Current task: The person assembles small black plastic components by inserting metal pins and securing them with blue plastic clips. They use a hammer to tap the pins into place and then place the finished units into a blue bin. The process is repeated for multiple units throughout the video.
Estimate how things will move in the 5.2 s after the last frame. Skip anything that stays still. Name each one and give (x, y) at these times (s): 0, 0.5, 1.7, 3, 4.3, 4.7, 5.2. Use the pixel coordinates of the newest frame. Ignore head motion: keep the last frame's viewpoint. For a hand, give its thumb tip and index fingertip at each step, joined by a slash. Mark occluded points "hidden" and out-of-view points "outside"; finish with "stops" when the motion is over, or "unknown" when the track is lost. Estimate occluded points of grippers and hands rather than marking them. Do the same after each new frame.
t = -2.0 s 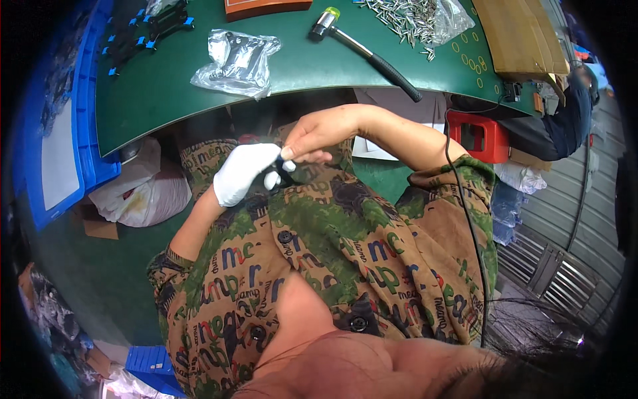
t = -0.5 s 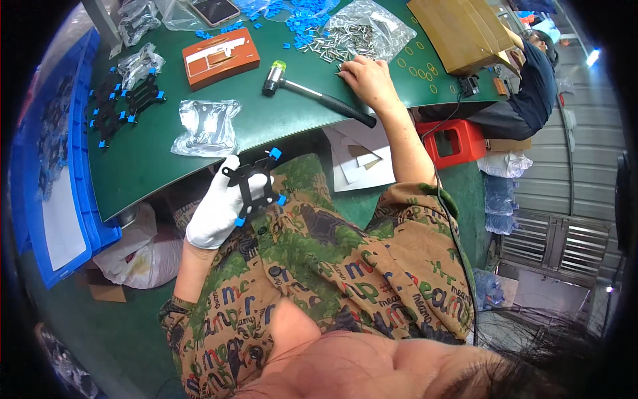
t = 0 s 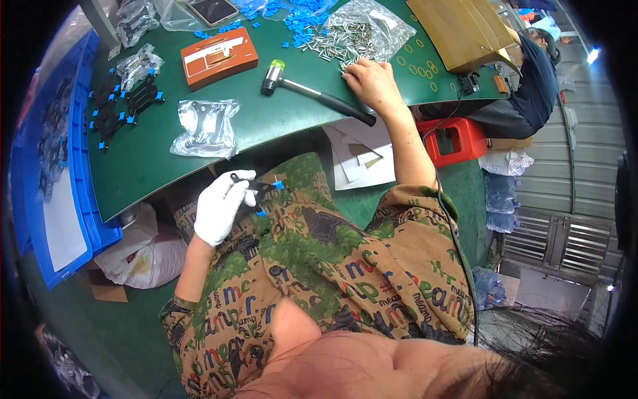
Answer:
black X-shaped bracket: (257, 192) (251, 181) (261, 212) (263, 221) stops
small metal pin: (345, 72) (251, 170) (246, 192) (253, 199) stops
small blue plastic clip: hidden hidden hidden hidden (256, 164) (256, 195) (266, 155)
left hand: (245, 186)/(251, 174) (248, 174)/(249, 165) (248, 197)/(258, 201) (254, 206)/(259, 208) stops
right hand: (347, 76)/(350, 73) (263, 176)/(263, 169) (251, 183)/(242, 181) (297, 69)/(291, 59) (252, 153)/(243, 152) (253, 195)/(243, 192) (267, 151)/(254, 148)

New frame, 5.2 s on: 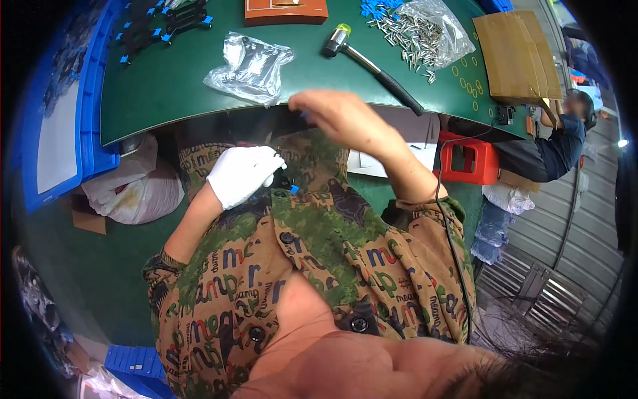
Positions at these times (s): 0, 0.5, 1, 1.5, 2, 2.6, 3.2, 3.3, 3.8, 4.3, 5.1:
black X-shaped bracket: (280, 181) (279, 180) (280, 179) (279, 180) (280, 180) (281, 184) (283, 185) (284, 186) (289, 189) (198, 98) outside
mallet with yellow-green tip: (376, 70) (376, 70) (376, 70) (376, 70) (376, 70) hidden hidden hidden hidden (389, 67) (401, 35)
small blue plastic clip: (305, 115) (319, 93) (332, 74) (324, 76) (317, 78) (300, 97) (282, 158) (283, 159) (286, 164) (170, 103) hidden
left hand: (278, 160)/(277, 168) (277, 162)/(276, 167) (276, 161)/(278, 167) (276, 161)/(277, 167) (277, 161)/(278, 168) (280, 164)/(278, 172) (283, 173)/(275, 177) (284, 175)/(274, 179) (286, 179)/(280, 182) (191, 120)/(203, 78) outside
right hand: (309, 111)/(295, 104) (333, 75)/(315, 64) (344, 76)/(349, 72) (317, 82)/(317, 73) (327, 76)/(334, 70) (303, 107)/(310, 101) (289, 162)/(293, 156) (290, 164)/(296, 158) (290, 170)/(303, 171) (356, 72)/(367, 59) (368, 24)/(364, 6)

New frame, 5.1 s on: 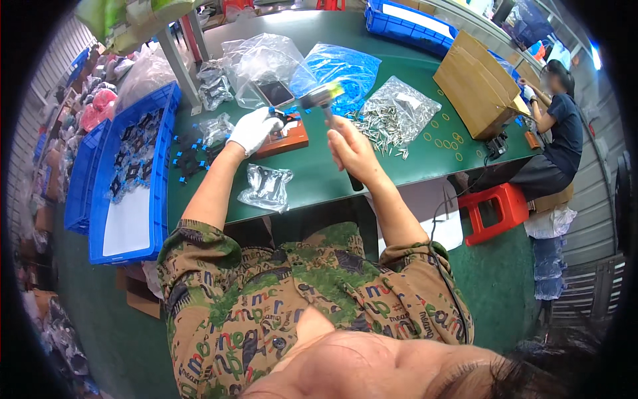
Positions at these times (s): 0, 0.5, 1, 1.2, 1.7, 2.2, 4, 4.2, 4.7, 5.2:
black X-shaped bracket: (280, 122) (282, 118) (282, 126) (273, 127) (273, 119) (282, 123) (189, 192) stops
mallet with yellow-green tip: (337, 135) (326, 122) (337, 116) (345, 123) (346, 132) (328, 120) (347, 166) (355, 171) stops
black X-shaped bracket: (266, 187) (266, 187) (266, 187) (266, 187) (266, 187) (266, 187) (266, 187) (266, 187) (265, 187) (280, 230)
small clear plastic bag: (266, 188) (266, 188) (266, 188) (266, 188) (266, 188) (266, 188) (266, 188) (266, 188) (264, 188) (277, 227)
left hand: (275, 120)/(274, 120) (280, 121)/(280, 126) (281, 122)/(282, 114) (269, 127)/(267, 118) (277, 118)/(270, 118) (281, 120)/(273, 123) (190, 185)/(187, 178) (207, 187)/(208, 179) (257, 229)/(270, 224) (282, 228)/(290, 221)
right hand: (329, 134)/(325, 121) (322, 118)/(321, 102) (332, 114)/(333, 98) (340, 124)/(342, 109) (343, 132)/(343, 118) (321, 119)/(321, 105) (342, 169)/(343, 157) (298, 193)/(295, 178) (281, 198)/(277, 191) (300, 230)/(292, 218)

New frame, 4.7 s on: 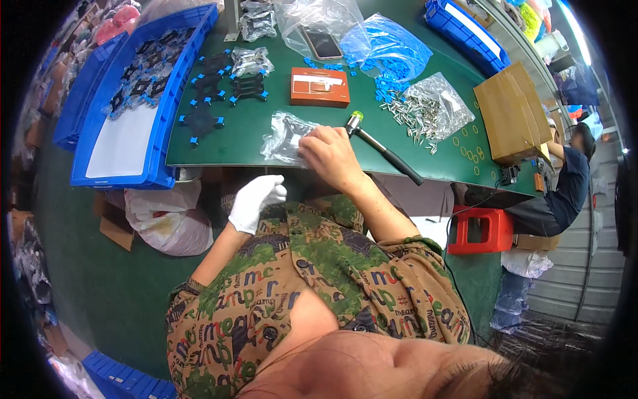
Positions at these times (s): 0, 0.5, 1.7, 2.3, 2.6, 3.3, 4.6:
black X-shaped bracket: (291, 139) (292, 188) (279, 184) (259, 175) (271, 180) (331, 195) (323, 202)
small clear plastic bag: (289, 140) (290, 184) (347, 36) (309, 23) hidden hidden hidden
left hand: (266, 180)/(280, 178) (292, 185)/(301, 180) (265, 170)/(279, 165) (248, 175)/(260, 164) (265, 173)/(275, 163) (324, 187)/(333, 185) (317, 192)/(325, 189)
right hand: (302, 154)/(301, 146) (315, 194)/(312, 180) (349, 53)/(348, 47) (308, 33)/(310, 31) (375, 69)/(375, 65) (421, 132)/(419, 129) (395, 149)/(393, 141)

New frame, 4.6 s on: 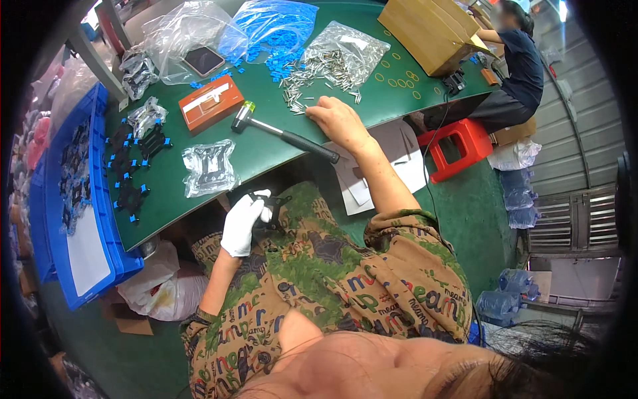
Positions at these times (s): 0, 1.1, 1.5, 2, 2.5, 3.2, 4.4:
black X-shaped bracket: (269, 209) (269, 211) (269, 210) (271, 211) (263, 215) (256, 243) (264, 245)
small metal pin: hidden hidden (304, 112) (261, 190) (252, 205) (243, 227) (254, 229)
left hand: (259, 203)/(268, 195) (262, 208)/(268, 197) (264, 208)/(270, 198) (262, 208)/(266, 202) (260, 208)/(260, 208) (246, 231)/(256, 234) (256, 235)/(265, 237)
right hand: (316, 119)/(310, 113) (318, 122)/(316, 122) (312, 120)/(309, 119) (272, 190)/(269, 188) (260, 206)/(257, 202) (252, 222)/(239, 218) (282, 74)/(281, 72)

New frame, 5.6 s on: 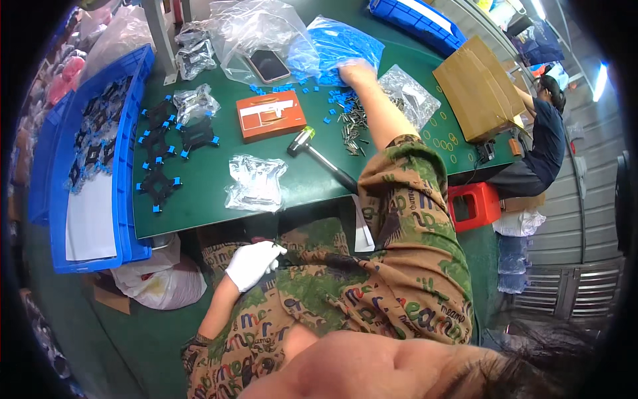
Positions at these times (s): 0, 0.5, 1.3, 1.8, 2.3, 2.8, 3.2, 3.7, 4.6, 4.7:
black X-shaped bracket: (279, 260) (282, 263) (281, 262) (281, 261) (277, 263) (281, 265) (287, 267) (289, 271) (264, 271) (249, 258)
small blue plastic clip: hidden hidden hidden (319, 135) (297, 163) (279, 250) (283, 249) (284, 255) (251, 274) (233, 276)
handful of blue plastic clips: (345, 72) (315, 100) (319, 118) stops
left hand: (277, 251)/(285, 256) (280, 253)/(286, 258) (277, 252)/(283, 255) (278, 252)/(282, 256) (274, 251)/(279, 257) (275, 255)/(278, 260) (282, 260)/(282, 264) (283, 269)/(283, 268) (258, 263)/(265, 257) (243, 262)/(247, 237)
right hand: (343, 65)/(345, 64) (320, 100)/(312, 93) (328, 130)/(328, 128) (323, 140)/(323, 136) (302, 172)/(301, 167) (286, 253)/(287, 249) (290, 250)/(291, 246) (290, 258)/(294, 251) (285, 265)/(290, 263) (308, 226)/(307, 223)

